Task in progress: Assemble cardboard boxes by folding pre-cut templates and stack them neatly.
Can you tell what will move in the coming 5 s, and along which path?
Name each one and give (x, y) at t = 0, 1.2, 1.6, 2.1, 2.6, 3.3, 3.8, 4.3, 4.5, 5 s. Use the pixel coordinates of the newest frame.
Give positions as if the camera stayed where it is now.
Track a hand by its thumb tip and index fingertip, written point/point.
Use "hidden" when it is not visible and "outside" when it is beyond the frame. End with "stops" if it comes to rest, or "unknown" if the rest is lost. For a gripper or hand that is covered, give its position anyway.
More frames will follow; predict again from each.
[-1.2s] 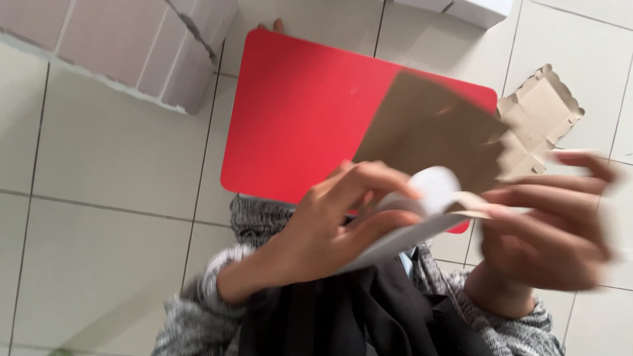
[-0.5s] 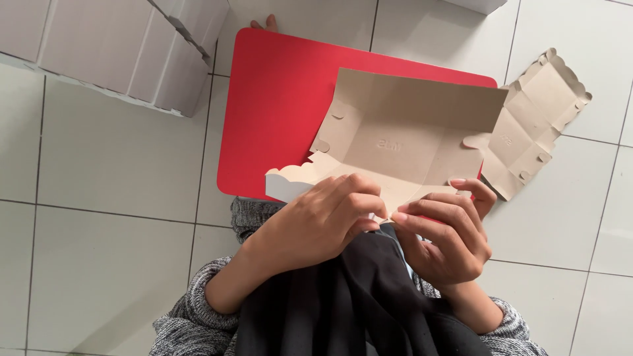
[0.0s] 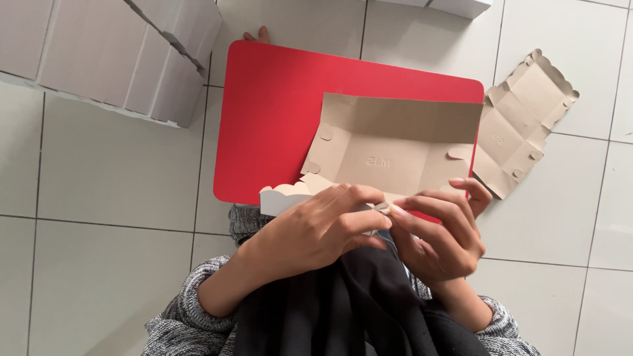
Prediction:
white and brown cardboard box template: (381, 166) (321, 122) (321, 119) (321, 110) (312, 136) (324, 134) (317, 133) (310, 137) (318, 139) (327, 125)
left hand: (383, 243)/(384, 220) (347, 201)/(349, 163) (331, 178)/(343, 158) (342, 168)/(353, 153) (361, 189)/(356, 175) (353, 172)/(347, 172) (356, 175)/(354, 173) (355, 207)/(376, 163) (353, 207)/(373, 175) (362, 181)/(369, 151)
right hand: (397, 210)/(391, 215) (429, 133)/(457, 113) (431, 101)/(434, 85) (415, 103)/(418, 78) (355, 181)/(370, 162) (376, 184)/(381, 185) (368, 177)/(369, 179) (365, 178)/(375, 170) (367, 177)/(379, 169) (376, 166)/(387, 166)

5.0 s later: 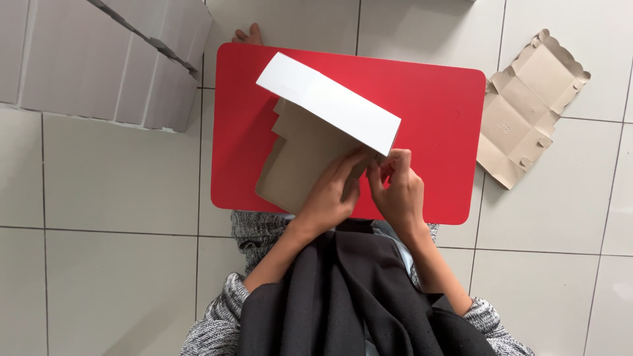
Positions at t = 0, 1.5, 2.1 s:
white and brown cardboard box template: (321, 127) (315, 153) (342, 156)
left hand: (360, 183)/(365, 152) (355, 183)/(344, 164) (337, 171)/(359, 167)
right hand: (374, 166)/(385, 166) (356, 189)/(354, 188) (428, 213)/(393, 139)

